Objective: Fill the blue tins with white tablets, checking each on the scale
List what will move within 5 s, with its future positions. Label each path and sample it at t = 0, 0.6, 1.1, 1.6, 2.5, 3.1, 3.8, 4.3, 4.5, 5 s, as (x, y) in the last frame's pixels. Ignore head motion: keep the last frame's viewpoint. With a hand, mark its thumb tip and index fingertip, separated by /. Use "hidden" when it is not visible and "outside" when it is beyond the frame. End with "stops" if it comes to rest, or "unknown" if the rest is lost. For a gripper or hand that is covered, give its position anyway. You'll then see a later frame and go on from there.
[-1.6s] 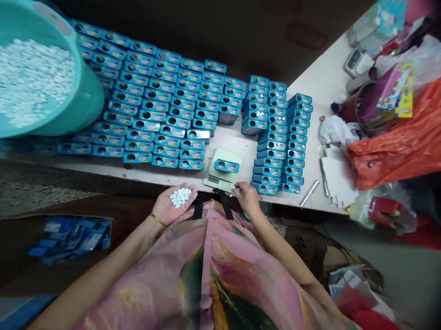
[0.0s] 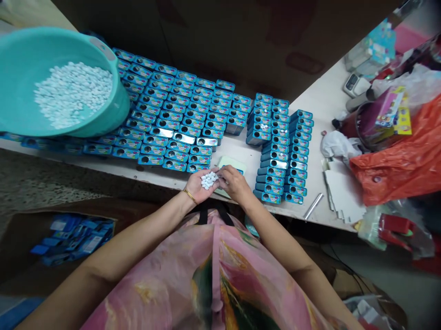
handful of white tablets: (209, 180) (206, 175) (193, 194) (182, 208) (193, 194) (184, 194) (183, 195) (182, 193) (195, 191) (206, 189)
left hand: (211, 172)/(216, 167) (206, 168)/(211, 164) (194, 186)/(199, 181) (186, 198)/(190, 196) (194, 186)/(199, 182) (185, 187)/(190, 181) (183, 187)/(188, 181) (184, 185)/(190, 178) (196, 183)/(203, 176) (208, 182)/(215, 176)
right hand: (218, 180)/(215, 177) (230, 173)/(225, 171) (211, 194)/(205, 191) (190, 208)/(190, 204) (228, 170)/(226, 171) (246, 167)/(243, 165) (255, 170)/(254, 164) (228, 179)/(229, 166) (210, 185)/(204, 181) (227, 179)/(225, 174)

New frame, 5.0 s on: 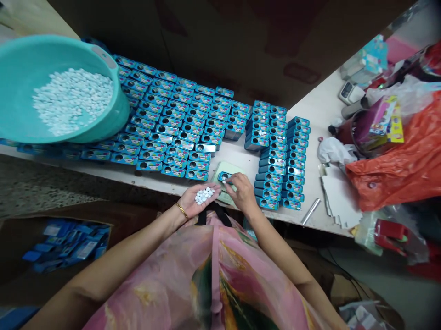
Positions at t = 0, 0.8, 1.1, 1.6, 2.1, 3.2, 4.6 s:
blue tin: (260, 141) (255, 140) (253, 143) (229, 178) stops
handful of white tablets: (205, 195) (175, 198) (178, 199) (192, 200) (184, 212) (192, 199) (190, 201)
left hand: (207, 188)/(214, 182) (177, 191)/(181, 181) (180, 191)/(185, 181) (193, 192)/(199, 188) (188, 200)/(193, 199) (194, 191)/(201, 186) (193, 191)/(201, 186)
right hand: (225, 185)/(224, 180) (249, 142)/(247, 137) (255, 147)/(252, 148) (213, 191)/(210, 188) (193, 209)/(192, 208) (226, 179)/(222, 174) (227, 179)/(223, 176)

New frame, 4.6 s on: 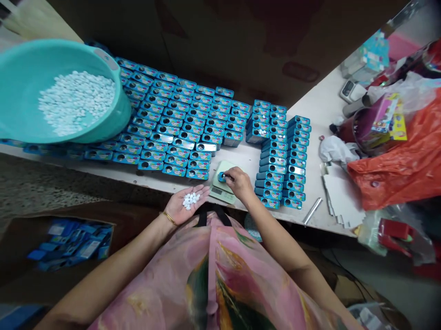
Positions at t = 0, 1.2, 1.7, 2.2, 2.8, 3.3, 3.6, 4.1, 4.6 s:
handful of white tablets: (191, 200) (189, 200) (195, 200) (197, 197) (199, 193) (186, 210) (191, 204) (188, 210) (185, 213)
right hand: (227, 178)/(223, 175) (233, 176)/(232, 172) (219, 186)/(215, 182) (196, 208)/(193, 206) (226, 180)/(221, 177) (196, 212)/(193, 210) (213, 190)/(208, 189) (199, 211)/(193, 208) (200, 208)/(199, 206)

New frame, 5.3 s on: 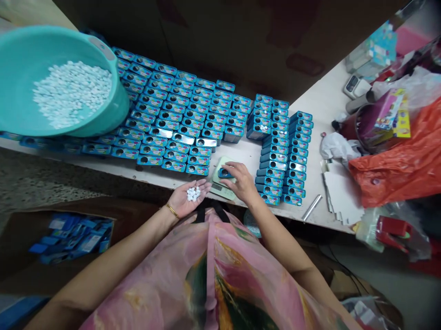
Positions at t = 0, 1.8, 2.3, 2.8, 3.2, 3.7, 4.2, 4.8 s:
blue tin: (227, 173) (233, 141) stops
blue tin: (261, 128) (258, 125) (254, 139) (244, 178) stops
handful of white tablets: (194, 193) (175, 239) (184, 225) (192, 202) (198, 213) (212, 210) (221, 187) (214, 190)
left hand: (196, 184)/(204, 181) (181, 226)/(178, 220) (193, 210)/(194, 204) (196, 192)/(203, 189) (205, 201)/(212, 201) (217, 197)/(222, 196) (224, 178)/(231, 176) (217, 182)/(224, 178)
right hand: (221, 182)/(219, 170) (260, 127)/(255, 122) (262, 141)/(257, 143) (221, 193)/(217, 190) (204, 217)/(200, 209) (220, 210)/(216, 208) (239, 181)/(236, 177) (238, 184)/(232, 179)

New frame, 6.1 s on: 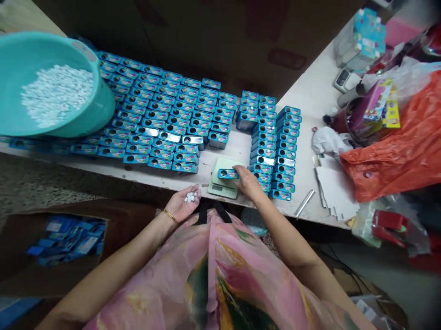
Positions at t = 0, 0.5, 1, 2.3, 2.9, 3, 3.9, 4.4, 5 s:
blue tin: (228, 173) (213, 179) (225, 173) (225, 173) (225, 173) (225, 173) (218, 154) (215, 145) (215, 145)
blue tin: (249, 116) (249, 116) (249, 116) (249, 116) (249, 116) (249, 116) (249, 116) (244, 120) (224, 166)
handful of white tablets: (191, 196) (199, 184) (193, 183) (183, 207) (190, 197) (189, 199) (177, 201) (170, 201) (180, 195)
left hand: (193, 189)/(197, 186) (201, 174)/(202, 174) (195, 174)/(199, 173) (184, 202)/(187, 197) (193, 193)/(196, 187) (192, 194)/(194, 189) (179, 196)/(181, 188) (173, 196)/(175, 187) (181, 192)/(184, 185)
right hand: (237, 180)/(234, 166) (222, 187)/(215, 173) (231, 179)/(229, 168) (240, 175)/(235, 171) (229, 173)/(224, 170) (229, 173)/(224, 170) (223, 160)/(220, 149) (241, 127)/(239, 122) (232, 170)/(227, 168)

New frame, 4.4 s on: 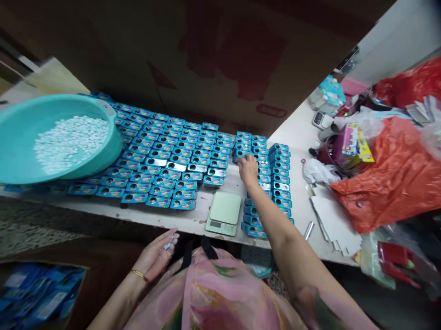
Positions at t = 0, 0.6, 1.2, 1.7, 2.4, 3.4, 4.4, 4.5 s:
blue tin: (241, 159) (225, 206) (231, 213) (231, 213) (231, 213) (231, 213) (231, 213) hidden
handful of white tablets: (169, 245) (179, 238) (186, 243) (191, 247) (205, 231) (189, 255) hidden hidden
left hand: (172, 239)/(174, 228) (181, 234)/(184, 226) (187, 251)/(192, 238) (194, 252)/(200, 238) (199, 237)/(203, 227) (188, 236)/(200, 236) (210, 207)/(217, 208) (210, 198)/(221, 203)
right hand: (239, 165)/(237, 160) (233, 208)/(227, 205) (188, 252)/(186, 248) (196, 248)/(192, 245) (210, 232)/(205, 226) (196, 254)/(189, 253) (218, 221)/(212, 213) (216, 217)/(209, 212)

